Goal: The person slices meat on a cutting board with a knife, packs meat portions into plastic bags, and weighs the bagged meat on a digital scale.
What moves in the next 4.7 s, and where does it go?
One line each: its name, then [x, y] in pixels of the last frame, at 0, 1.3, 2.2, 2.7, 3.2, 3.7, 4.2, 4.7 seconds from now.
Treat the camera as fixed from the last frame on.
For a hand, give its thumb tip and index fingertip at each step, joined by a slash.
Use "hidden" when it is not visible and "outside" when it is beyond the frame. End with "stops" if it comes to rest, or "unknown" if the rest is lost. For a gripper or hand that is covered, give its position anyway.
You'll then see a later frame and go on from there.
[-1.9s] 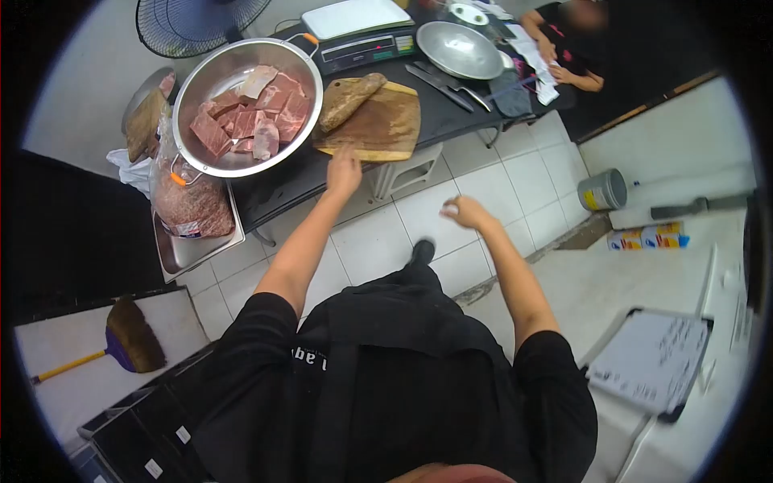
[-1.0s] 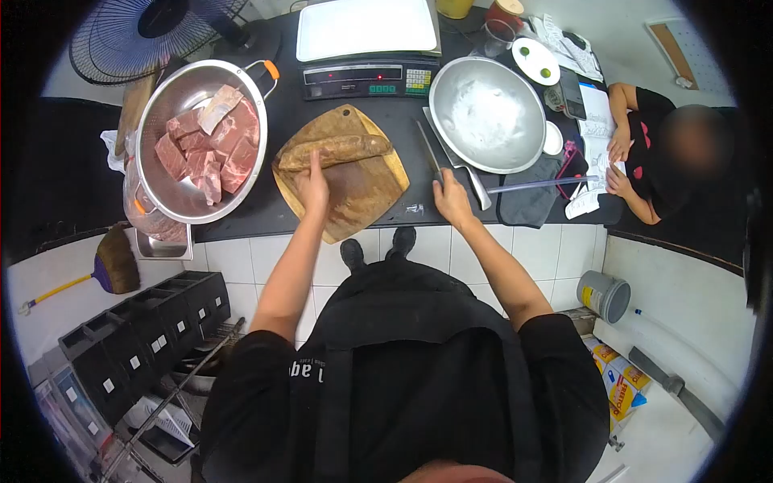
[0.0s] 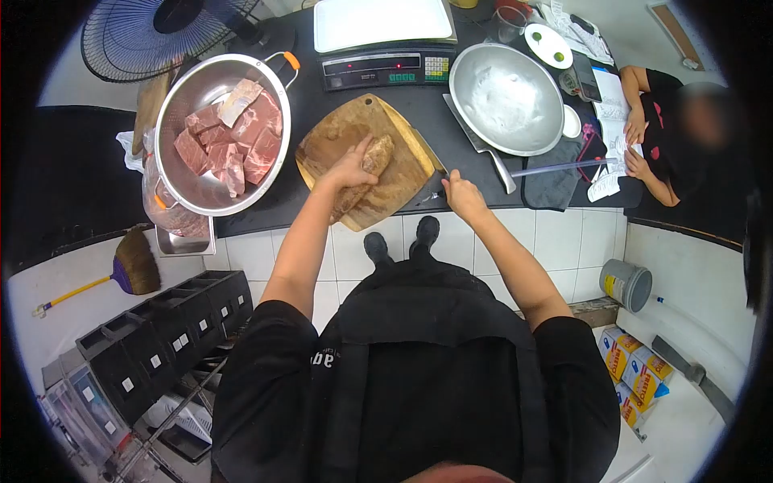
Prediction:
long brown piece of meat: [360, 176] [348, 159] [341, 161] [345, 157] [345, 154] stops
slim kitchen knife: [432, 157] [390, 149] [403, 152] [408, 144] [402, 134] [400, 129] [388, 117] [403, 131]
left hand: [374, 180]/[368, 136] [373, 157]/[362, 119] [374, 165]/[374, 137] [379, 163]/[378, 136] [380, 160]/[379, 134] [382, 157]/[377, 136] [381, 158]/[378, 134] [381, 146]/[359, 131]
right hand: [445, 181]/[455, 181] [407, 174]/[409, 172] [426, 186]/[427, 183] [419, 180]/[429, 182] [414, 172]/[422, 174] [409, 167]/[419, 169] [396, 155]/[405, 157] [416, 167]/[427, 170]

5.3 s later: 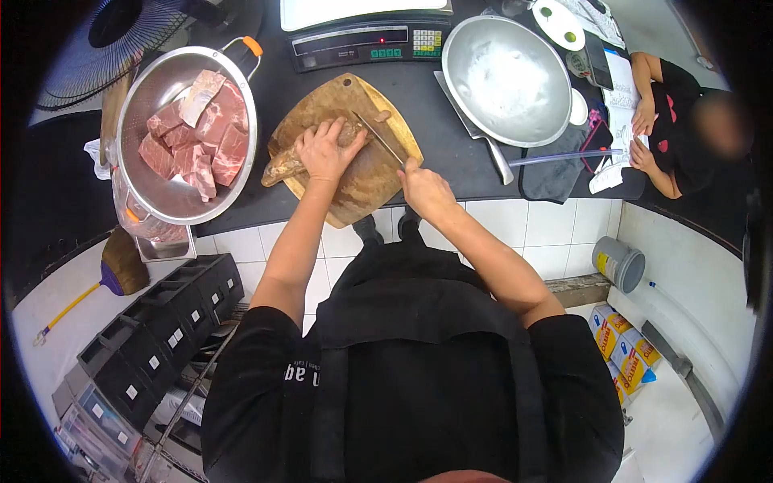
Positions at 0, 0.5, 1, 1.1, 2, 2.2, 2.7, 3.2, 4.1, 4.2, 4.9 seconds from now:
slim kitchen knife: [383, 144] [371, 130] [377, 136] [381, 142] [382, 145] [372, 135] [370, 133] [371, 134] [372, 139] [365, 130] [367, 134]
right hand: [401, 172]/[413, 173] [389, 159]/[401, 158] [392, 163]/[405, 164] [393, 167]/[406, 166] [399, 174]/[413, 174] [390, 164]/[403, 164] [386, 160]/[399, 160] [384, 156]/[396, 156] [386, 168]/[400, 168] [381, 161]/[395, 162] [379, 161]/[392, 161]

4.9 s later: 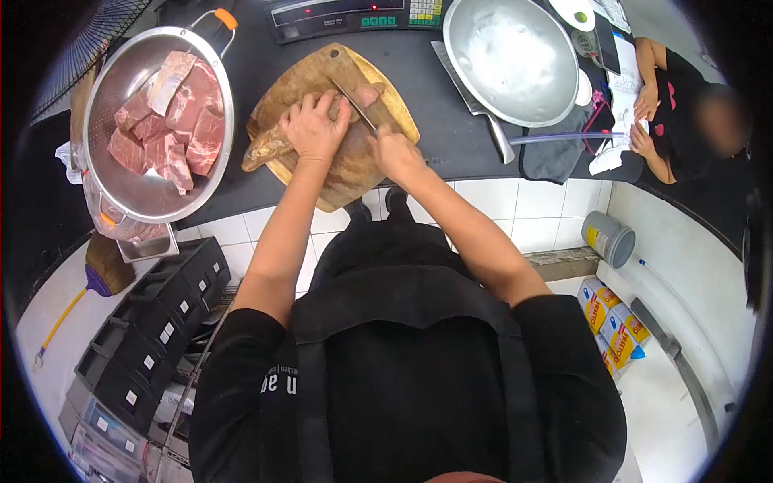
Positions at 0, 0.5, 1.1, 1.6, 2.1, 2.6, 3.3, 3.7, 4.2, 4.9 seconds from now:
left hand: [342, 101]/[333, 95] [337, 100]/[326, 96] [340, 101]/[328, 94] [339, 99]/[327, 94] [335, 99]/[323, 98] stops
right hand: [372, 140]/[385, 139] [386, 152]/[403, 152] [372, 143]/[388, 142] [375, 149]/[390, 147] [380, 148]/[396, 146] [379, 155]/[397, 154] [371, 146]/[386, 145] [363, 141]/[378, 139] [379, 154]/[397, 152] [365, 143]/[381, 143]

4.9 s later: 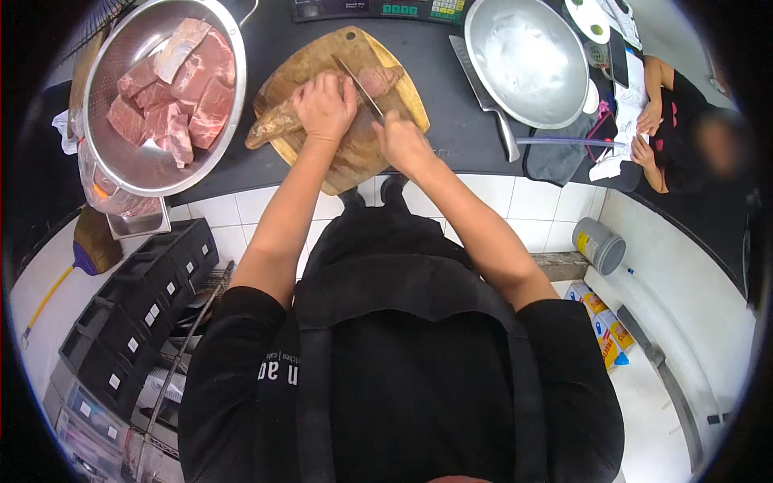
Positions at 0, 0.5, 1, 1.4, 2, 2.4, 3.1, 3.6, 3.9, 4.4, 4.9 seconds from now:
slim kitchen knife: [361, 91] [358, 89] [359, 96] [376, 98] [374, 107] [374, 108] [371, 108] [373, 115] [366, 93] [368, 106] [356, 92]
left hand: [348, 81]/[337, 79] [347, 79]/[338, 77] [346, 82]/[333, 74] [347, 121]/[340, 81] stops
right hand: [378, 127]/[394, 129] [376, 126]/[390, 126] [371, 123]/[386, 123] [393, 133]/[409, 136] [386, 140]/[404, 143] [384, 137]/[399, 139] [378, 134]/[393, 136] [380, 141]/[395, 141] [383, 128]/[399, 130] [383, 142]/[399, 142] [370, 128]/[388, 128]

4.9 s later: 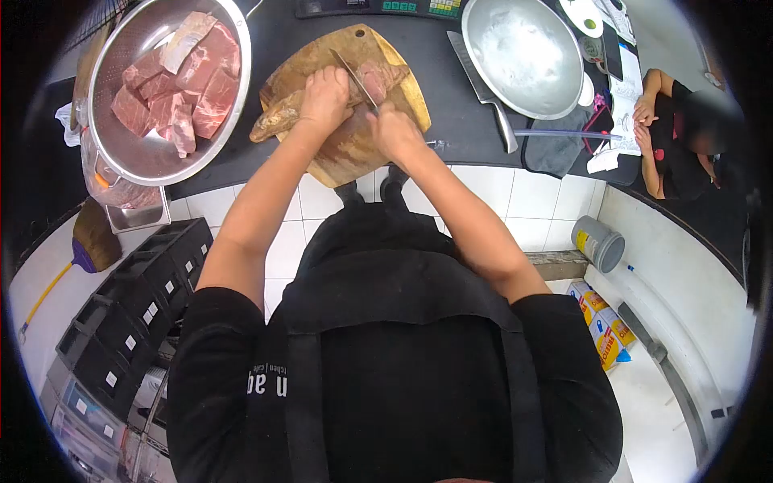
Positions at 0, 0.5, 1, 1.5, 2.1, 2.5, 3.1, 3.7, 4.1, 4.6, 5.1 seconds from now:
slim kitchen knife: [358, 82] [360, 87] [357, 89] [369, 82] [362, 97] [354, 85] [366, 105] [353, 84] [363, 94] [358, 94] [351, 84]
right hand: [371, 117]/[388, 118] [371, 120]/[386, 122] [367, 115]/[381, 116] [384, 123]/[398, 127] [379, 133]/[396, 141] [370, 121]/[387, 127] [372, 130]/[388, 136] [362, 114]/[376, 120] [378, 131]/[396, 136] [371, 129]/[389, 135] [362, 119]/[379, 124]

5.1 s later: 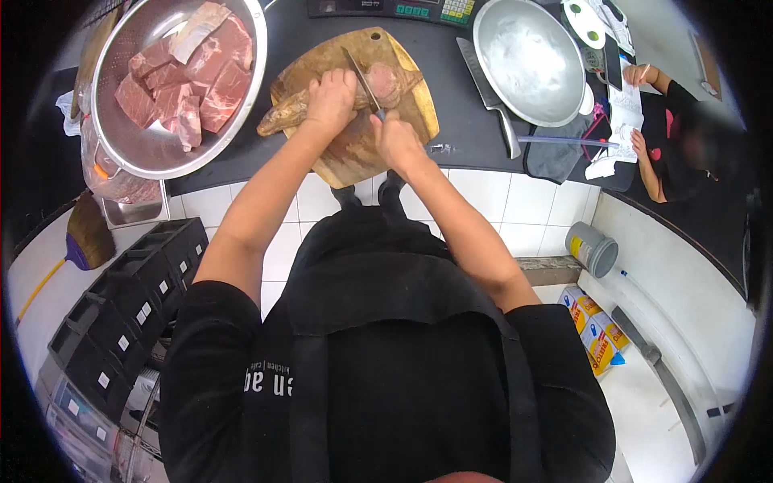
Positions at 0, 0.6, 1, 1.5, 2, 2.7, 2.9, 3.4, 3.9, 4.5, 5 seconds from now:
slim kitchen knife: [365, 85] [376, 109] [378, 102] [372, 98] [369, 94] [373, 106] [362, 86] [372, 108] [368, 97] [357, 83] [361, 89]
left hand: [350, 110]/[350, 82] [351, 109]/[349, 80] [349, 107]/[346, 72] [346, 109]/[342, 77] [346, 105]/[346, 77] [348, 106]/[346, 76] [347, 108]/[345, 76] stops
right hand: [375, 120]/[390, 126] [382, 138]/[396, 144] [385, 128]/[398, 134] [386, 132]/[404, 138] [380, 128]/[398, 133] [378, 133]/[394, 139] [371, 123]/[386, 129] [372, 126]/[387, 130] [382, 129]/[400, 136] [369, 115]/[387, 124] [370, 122]/[389, 129]

